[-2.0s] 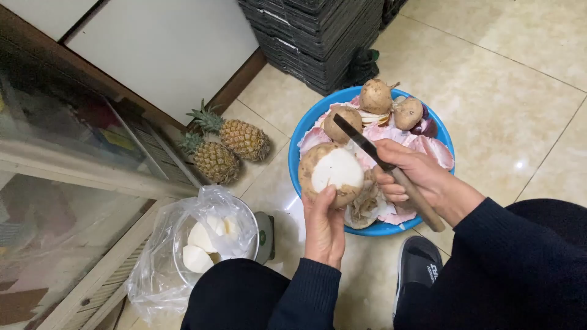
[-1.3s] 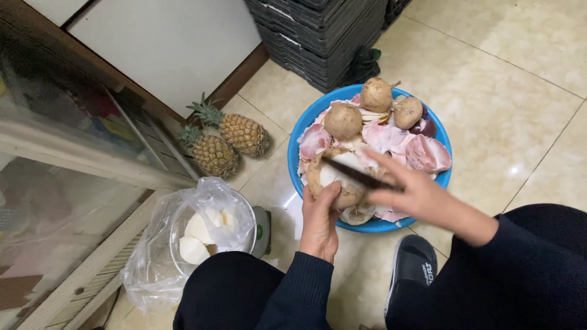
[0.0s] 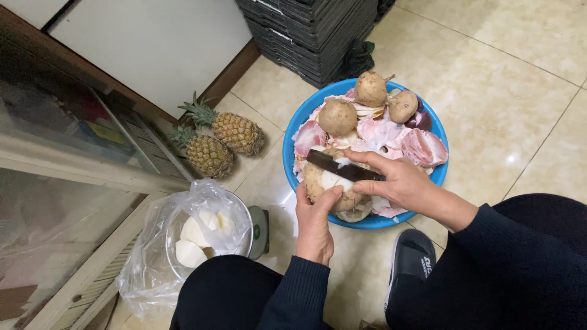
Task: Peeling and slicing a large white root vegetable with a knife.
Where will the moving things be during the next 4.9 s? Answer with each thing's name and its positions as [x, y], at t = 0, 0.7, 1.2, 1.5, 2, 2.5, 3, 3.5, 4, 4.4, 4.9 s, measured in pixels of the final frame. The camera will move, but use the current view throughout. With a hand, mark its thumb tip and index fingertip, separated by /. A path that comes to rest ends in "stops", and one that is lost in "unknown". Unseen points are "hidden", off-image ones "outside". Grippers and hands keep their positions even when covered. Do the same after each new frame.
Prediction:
large white jicama root: [332, 183] [337, 180] [333, 175] [334, 178] [340, 182] [336, 186] [338, 193] [339, 189] [348, 193] [341, 185] [340, 183]
knife with wooden handle: [369, 175] [392, 159] [372, 177] [371, 171] [400, 159] [379, 176] [378, 192] [390, 187] [390, 164] [377, 180] [383, 184]
left hand: [347, 188]/[321, 173] [332, 199]/[322, 165] [336, 190]/[317, 164] [338, 190]/[317, 164] [332, 201]/[324, 168] [342, 194]/[320, 171] [337, 200]/[320, 174] [342, 200]/[319, 174] [341, 213]/[326, 169] [339, 195]/[320, 166] [340, 192]/[320, 165]
right hand: [350, 190]/[342, 155] [383, 138]/[375, 141] [360, 187]/[352, 148] [358, 180]/[349, 151] [390, 136]/[379, 132] [365, 191]/[357, 145] [359, 208]/[345, 166] [369, 168]/[358, 161] [381, 146]/[377, 152] [368, 188]/[358, 153] [367, 198]/[355, 156]

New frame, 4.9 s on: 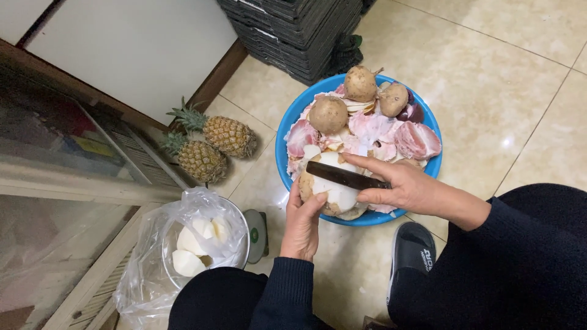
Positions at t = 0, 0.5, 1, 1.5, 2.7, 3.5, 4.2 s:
large white jicama root: [330, 185] [330, 185] [319, 198] [310, 178] [334, 196] [334, 207] [339, 206]
knife with wooden handle: [372, 184] [379, 181] [384, 157] [359, 187] [374, 182] [370, 194] [391, 162]
left hand: [330, 194]/[310, 167] [331, 204]/[307, 168] [309, 222]/[304, 179] [300, 194]/[303, 170] [334, 203]/[319, 175] [332, 221]/[321, 184] [331, 223]/[317, 172]
right hand: [358, 199]/[343, 157] [367, 170]/[353, 160] [373, 139]/[367, 140] [348, 200]/[336, 151] [362, 198]/[345, 153] [362, 194]/[347, 180] [375, 149]/[371, 120]

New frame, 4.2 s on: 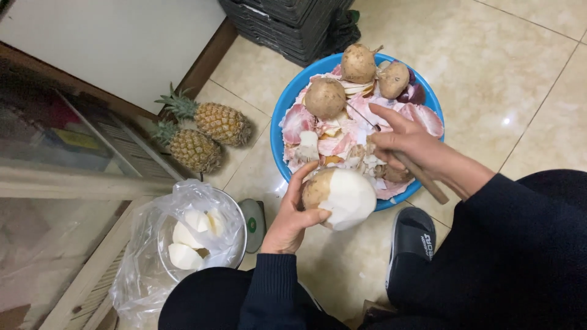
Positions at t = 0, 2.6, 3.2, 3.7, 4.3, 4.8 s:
large white jicama root: [338, 198] [331, 152] [370, 138] [352, 140] [339, 143] [340, 142]
knife with wooden handle: [393, 149] [374, 155] [410, 148] [398, 151] [423, 127] [388, 158]
left hand: [330, 216]/[314, 162] outside [376, 161]/[343, 138] [341, 151]/[349, 137] [324, 149]/[331, 136] [332, 150]/[325, 138]
right hand: [375, 137]/[372, 105] [359, 142]/[348, 122] [398, 128]/[400, 105] [390, 129]/[391, 102] [403, 146]/[413, 78] [365, 173]/[362, 117]

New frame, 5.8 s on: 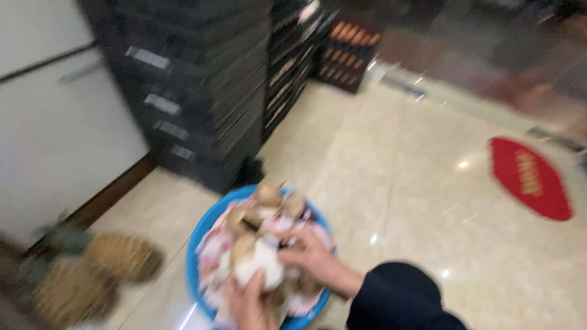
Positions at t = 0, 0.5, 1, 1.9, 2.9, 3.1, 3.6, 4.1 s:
knife with wooden handle: [280, 243] [297, 265] [297, 268] [316, 262] [300, 264] [313, 253] [290, 277] [288, 267]
left hand: [253, 278]/[241, 267] [240, 281]/[237, 254] [251, 277]/[242, 259] [246, 266]/[246, 257] [242, 271]/[251, 262] [236, 272]/[252, 262] [240, 271]/[250, 263] [239, 275]/[246, 260]
right hand: [281, 261]/[276, 241] [292, 247]/[285, 261] [295, 251]/[291, 255] [307, 244]/[305, 238] [296, 251]/[286, 242] [307, 235]/[300, 238] [274, 294]/[270, 244] [279, 279]/[272, 247]

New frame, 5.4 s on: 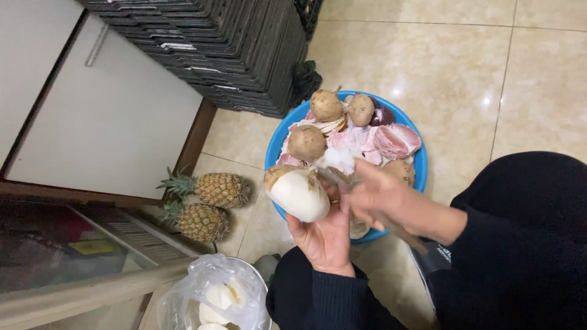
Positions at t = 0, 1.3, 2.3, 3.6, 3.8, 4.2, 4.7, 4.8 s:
large white jicama root: [296, 192] [295, 198] [315, 188] [318, 191] [317, 191] [318, 193] [316, 190] [314, 190]
knife with wooden handle: [367, 206] [342, 212] [376, 180] [365, 183] [357, 179] [373, 164] [355, 191] [357, 193]
left hand: [294, 213]/[299, 180] [293, 219]/[294, 190] [316, 209]/[296, 181] [322, 211]/[301, 186] [322, 212]/[300, 185] [319, 218]/[311, 184] [315, 212]/[310, 184] [318, 213]/[305, 184]
right hand: [351, 196]/[339, 185] [340, 224]/[317, 186] [368, 187]/[345, 142] [355, 203]/[337, 170] [357, 186]/[337, 170] [363, 147]/[352, 152] [358, 204]/[333, 157] [349, 214]/[326, 171]

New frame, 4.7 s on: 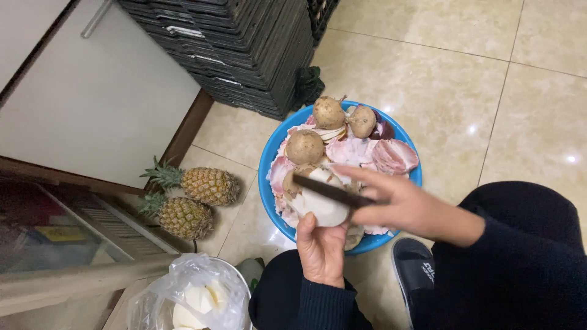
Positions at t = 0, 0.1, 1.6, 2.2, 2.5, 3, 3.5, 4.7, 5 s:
large white jicama root: [317, 195] [315, 195] [323, 196] [325, 201] [325, 203] [331, 202] [320, 200] [315, 200] [313, 202]
knife with wooden handle: [360, 202] [361, 203] [391, 184] [370, 203] [362, 192] [384, 181] [397, 188] [364, 209] [357, 205]
left hand: [314, 218]/[311, 188] [317, 219]/[306, 188] [320, 218]/[315, 184] [326, 217]/[307, 193] [328, 217]/[306, 194] [327, 224]/[309, 190] [315, 221]/[302, 186] [307, 223]/[310, 190] [311, 227]/[308, 193]
right hand: [361, 215]/[339, 163] [351, 224]/[331, 177] [376, 162]/[359, 137] [358, 224]/[340, 176] [357, 207]/[339, 180] [376, 165]/[354, 165] [379, 182]/[348, 148] [360, 215]/[339, 168] [355, 216]/[332, 179]

